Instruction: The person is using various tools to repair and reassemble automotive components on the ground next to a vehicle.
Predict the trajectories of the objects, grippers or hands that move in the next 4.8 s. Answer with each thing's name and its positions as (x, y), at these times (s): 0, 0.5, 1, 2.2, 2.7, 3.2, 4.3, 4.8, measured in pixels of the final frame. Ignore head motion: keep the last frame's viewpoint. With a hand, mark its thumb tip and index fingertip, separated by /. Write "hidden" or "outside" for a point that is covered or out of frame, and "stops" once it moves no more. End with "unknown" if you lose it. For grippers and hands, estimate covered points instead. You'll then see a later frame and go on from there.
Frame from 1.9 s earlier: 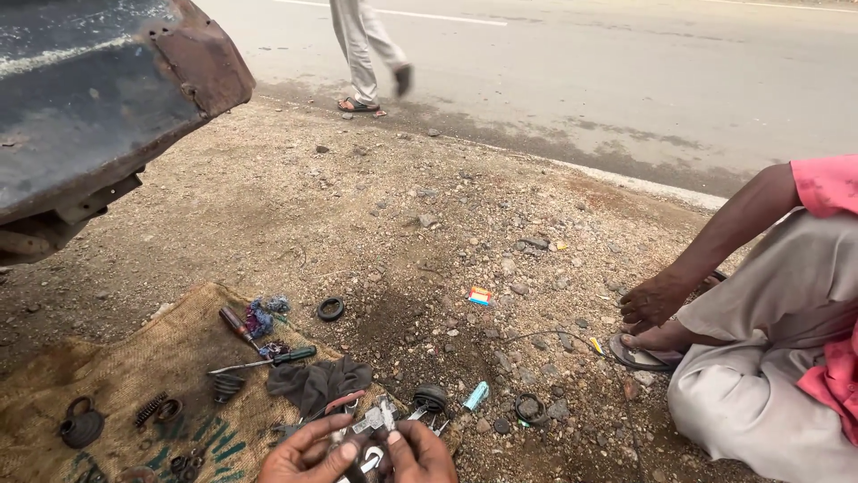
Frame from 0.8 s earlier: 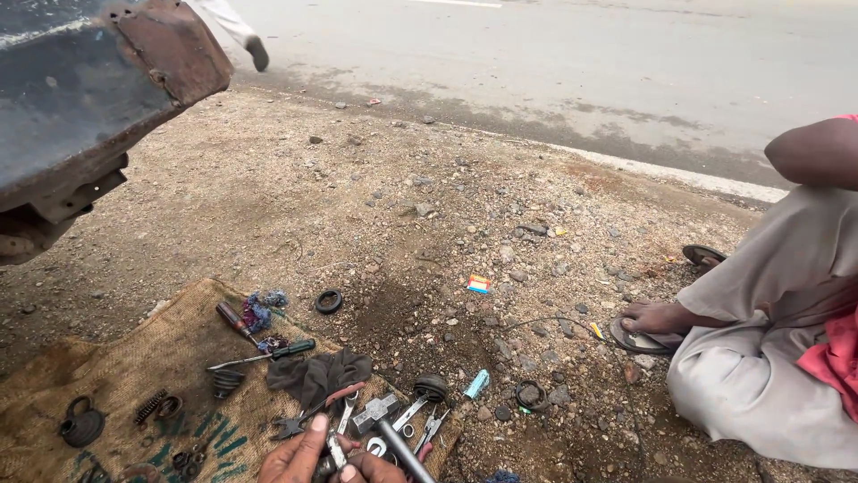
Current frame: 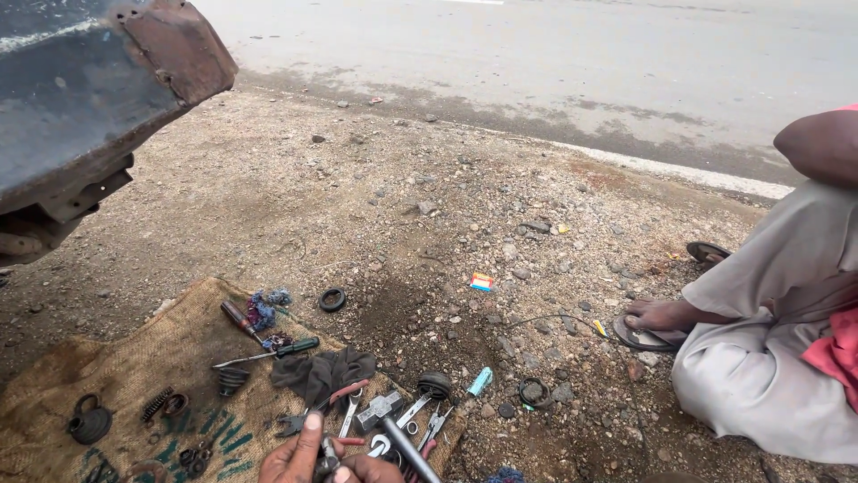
small metal piston: (330, 451) (335, 453) (327, 455) hidden hidden (368, 442) (353, 434) (368, 417)
left hand: (312, 417)/(335, 449) (313, 412)/(343, 449) (300, 416)/(330, 452) (300, 427)/(330, 459) (300, 427)/(342, 453) (285, 416)/(338, 438) (352, 448)/(352, 436) (324, 416)/(332, 408)

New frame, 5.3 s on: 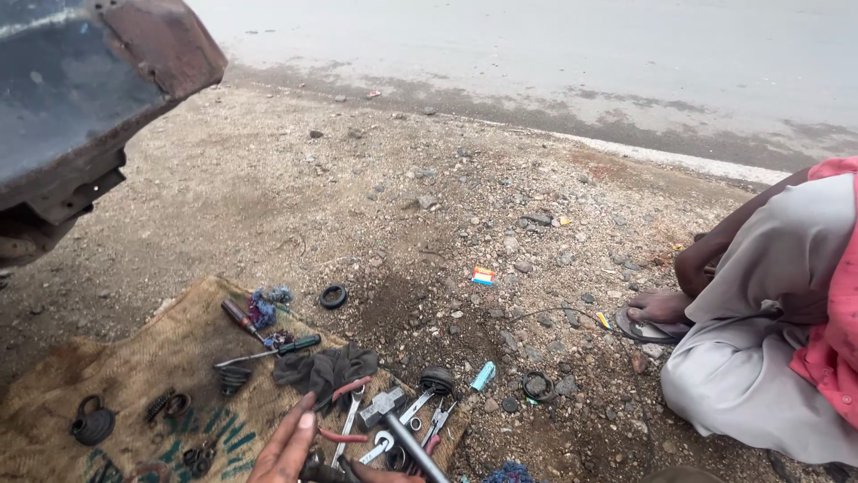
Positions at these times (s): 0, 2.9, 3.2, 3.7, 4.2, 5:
metal valve housing: (320, 472) (305, 456) stops
left hand: (302, 410)/(307, 393) (288, 403)/(307, 430) (290, 406)/(305, 434) (293, 406)/(312, 429) (286, 402)/(305, 433) (284, 405)/(305, 433)
right hand: (348, 474)/(344, 448) (335, 472)/(325, 453) (337, 474)/(328, 461) (342, 464)/(330, 453) (340, 476)/(336, 459) (336, 474)/(325, 460)

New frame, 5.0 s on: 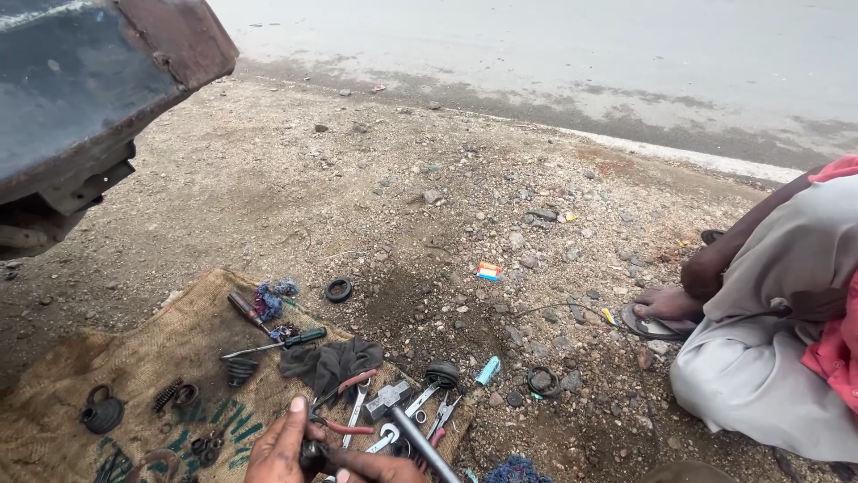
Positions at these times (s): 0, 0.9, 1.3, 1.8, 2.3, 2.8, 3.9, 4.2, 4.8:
metal valve housing: (312, 455) (316, 445) (323, 449) (327, 452) (318, 448) (333, 449) (325, 456) stops
left hand: (292, 403)/(313, 430) (268, 395)/(333, 416) (279, 399)/(338, 429) (288, 398)/(343, 433) (274, 398)/(329, 416) (298, 396)/(356, 433) (275, 392)/(326, 437) stops
right hand: (344, 470)/(333, 456) (357, 454)/(352, 430) outside/(344, 462) outside/(347, 458) (376, 437)/(364, 417) (375, 460)/(363, 445) unknown

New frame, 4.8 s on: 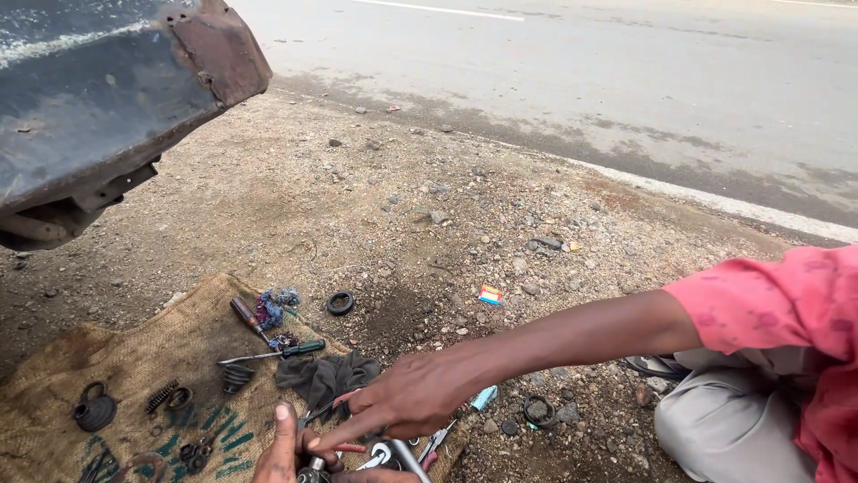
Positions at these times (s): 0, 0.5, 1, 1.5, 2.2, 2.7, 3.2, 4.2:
metal valve housing: (314, 474) (315, 474) outside (337, 476) (354, 450) (336, 435) (333, 437) (344, 439)
left hand: (274, 400)/(319, 456) (274, 398)/(312, 440) (307, 402)/(322, 459) (335, 434)/(348, 427) (373, 464)/(359, 418) (348, 446)/(339, 409) (341, 452)/(342, 408) (354, 451)/(352, 411)
right hand: (388, 441)/(323, 448) (401, 394)/(385, 368) (361, 468)/(369, 442) (356, 470)/(359, 453) (385, 446)/(382, 442) unknown

